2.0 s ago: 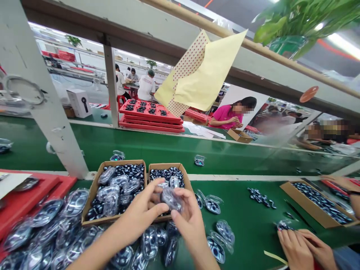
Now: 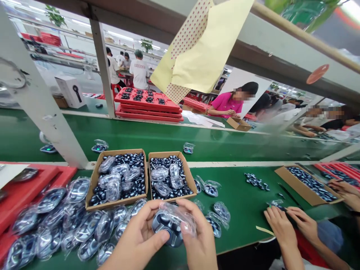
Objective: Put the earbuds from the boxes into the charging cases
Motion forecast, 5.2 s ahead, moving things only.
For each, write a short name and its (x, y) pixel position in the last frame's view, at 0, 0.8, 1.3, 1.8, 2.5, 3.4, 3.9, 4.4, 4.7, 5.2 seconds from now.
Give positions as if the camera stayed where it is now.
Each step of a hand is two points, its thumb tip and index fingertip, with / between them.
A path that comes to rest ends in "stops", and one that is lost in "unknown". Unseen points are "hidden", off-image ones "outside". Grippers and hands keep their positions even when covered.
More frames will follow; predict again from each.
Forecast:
blue charging case with clear lid: (169, 226) outside (49, 259) (75, 247) (113, 243) (213, 206) stops
blue charging case with clear lid: hidden hidden hidden hidden hidden (175, 173) (176, 178) (145, 218) (152, 242) (173, 244)
left hand: (170, 230)/(168, 207) (28, 265)/outside outside/(9, 259) outside (102, 221)/(111, 210) (169, 173)/(182, 168) (174, 178)/(181, 173) (139, 225)/(149, 198) (143, 255)/(159, 224) (162, 260)/(175, 228)
right hand: (179, 220)/(173, 204) (33, 263)/(50, 268) outside/(17, 246) outside/(32, 248) (118, 229)/(124, 208) (224, 199)/(224, 200) (184, 179)/(178, 172) (152, 234)/(144, 199) (160, 264)/(153, 220) (186, 253)/(182, 223)

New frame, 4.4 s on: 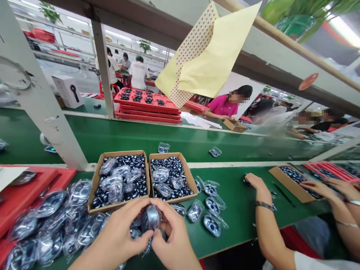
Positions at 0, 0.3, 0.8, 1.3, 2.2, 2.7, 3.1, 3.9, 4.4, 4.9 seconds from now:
blue charging case with clear lid: (151, 219) (159, 242) (178, 244) (203, 245) (201, 239) stops
blue charging case with clear lid: (195, 211) (195, 211) (195, 211) (186, 214) (163, 220) (155, 233) (188, 221) (199, 204) stops
blue charging case with clear lid: hidden hidden hidden hidden (191, 214) (191, 214) (192, 214) (193, 216) (173, 222) (170, 234)
left hand: (145, 226)/(154, 200) (151, 256)/(165, 225) (169, 260)/(180, 229) (199, 212)/(203, 210) (161, 234)/(169, 206) (150, 248)/(162, 218) (183, 228)/(191, 203) (188, 214)/(197, 207) (170, 228)/(178, 202) (167, 244)/(180, 214)
right hand: (159, 235)/(151, 201) (168, 264)/(160, 221) (192, 252)/(186, 224) (212, 233)/(209, 227) (169, 231)/(172, 209) (162, 250)/(159, 212) (202, 215)/(200, 199) (206, 198)/(202, 195) (186, 237)/(175, 214) (180, 250)/(170, 225)

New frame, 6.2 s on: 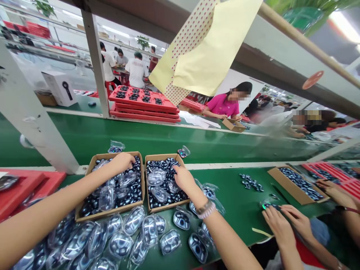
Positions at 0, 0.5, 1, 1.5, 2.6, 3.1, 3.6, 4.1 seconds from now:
dark blue earbud: hidden hidden (219, 269) (214, 262) hidden hidden hidden hidden
dark blue earbud: hidden hidden hidden hidden hidden hidden (138, 161) (155, 240)
dark blue earbud: hidden hidden hidden hidden hidden hidden (158, 159) (171, 237)
left hand: (130, 165)/(134, 166) (128, 166)/(132, 167) (194, 258)/(194, 244) (195, 242)/(196, 242) (141, 171)/(144, 166) (140, 165)/(138, 163) (138, 163)/(135, 164) (156, 243)/(161, 246)
right hand: (176, 174)/(173, 173) (181, 176)/(182, 177) outside (211, 259)/(210, 261) (188, 193)/(183, 189) (158, 164)/(161, 162) (157, 161)/(155, 167) (175, 233)/(165, 258)

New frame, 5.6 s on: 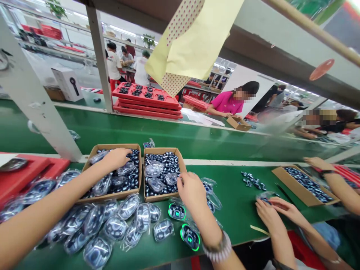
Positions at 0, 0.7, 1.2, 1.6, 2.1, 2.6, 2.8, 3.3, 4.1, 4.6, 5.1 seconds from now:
dark blue earbud: hidden (131, 151) (143, 176) hidden hidden hidden hidden hidden hidden hidden hidden
dark blue earbud: hidden hidden hidden hidden hidden hidden hidden hidden (135, 160) (164, 199) (197, 218)
dark blue earbud: hidden hidden hidden hidden hidden hidden hidden hidden hidden (175, 204) (218, 222)
left hand: (131, 160)/(133, 156) (133, 151)/(137, 152) (144, 180)/(158, 166) (198, 181)/(201, 178) (215, 185)/(211, 181) (133, 154)/(134, 152) (127, 160)/(132, 155) (129, 155)/(133, 154) (133, 162)/(142, 157) (164, 204)/(172, 194) (199, 221)/(202, 212)
right hand: (179, 178)/(178, 179) (143, 155)/(146, 154) (177, 176)/(174, 182) (214, 190)/(214, 194) (214, 186)/(216, 188) (185, 161)/(182, 164) (161, 155)/(163, 154) (155, 156)/(158, 153) (157, 149)/(158, 149) (176, 210)/(179, 199) (222, 229)/(220, 221)

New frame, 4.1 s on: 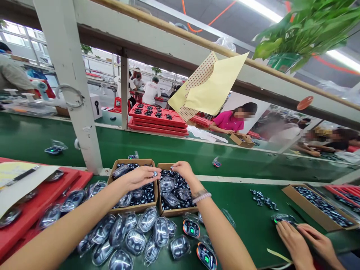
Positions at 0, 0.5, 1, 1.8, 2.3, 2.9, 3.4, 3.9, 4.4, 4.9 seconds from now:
dark blue earbud: (155, 174) (188, 208) (217, 229) hidden hidden hidden hidden hidden hidden hidden
dark blue earbud: hidden (199, 212) (236, 235) hidden hidden hidden hidden hidden hidden hidden
dark blue earbud: hidden hidden hidden hidden hidden hidden (180, 181) (184, 192) (183, 197) (200, 242)
dark blue earbud: hidden hidden hidden hidden hidden hidden hidden hidden (165, 188) (190, 235)
left hand: (154, 175)/(161, 171) (189, 213)/(194, 205) (220, 232)/(220, 225) (221, 202)/(223, 203) (148, 173)/(148, 167) (147, 167)/(145, 165) (147, 169)/(146, 166) (150, 171)/(149, 170) (162, 190)/(167, 183) (188, 235)/(186, 236)
right hand: (172, 164)/(172, 165) (201, 217)/(201, 209) (240, 240)/(238, 235) (236, 220)/(230, 226) (171, 171)/(173, 168) (172, 172)/(174, 171) (180, 180)/(180, 182) (184, 194)/(183, 196) (183, 201)/(178, 198) (198, 251)/(194, 243)

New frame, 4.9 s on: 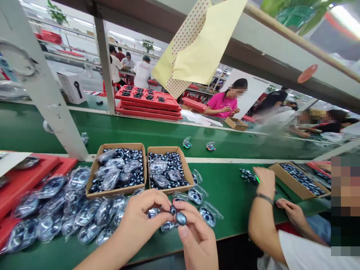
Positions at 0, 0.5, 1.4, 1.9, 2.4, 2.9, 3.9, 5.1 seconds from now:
dark blue earbud: (181, 218) (216, 220) hidden hidden hidden hidden hidden hidden
left hand: (171, 212)/(168, 213) (211, 214)/(207, 211) (210, 207)/(205, 208) (137, 154)/(137, 153) (136, 154)/(136, 152) (138, 147)/(141, 148) (184, 178)/(187, 173) (163, 151)/(161, 152)
right hand: (178, 227)/(175, 219) (219, 221)/(217, 226) (218, 222)/(215, 221) (170, 165)/(169, 164) (160, 159)/(162, 157) (160, 160)/(161, 157) (196, 170)/(195, 171) (205, 196)/(198, 195)

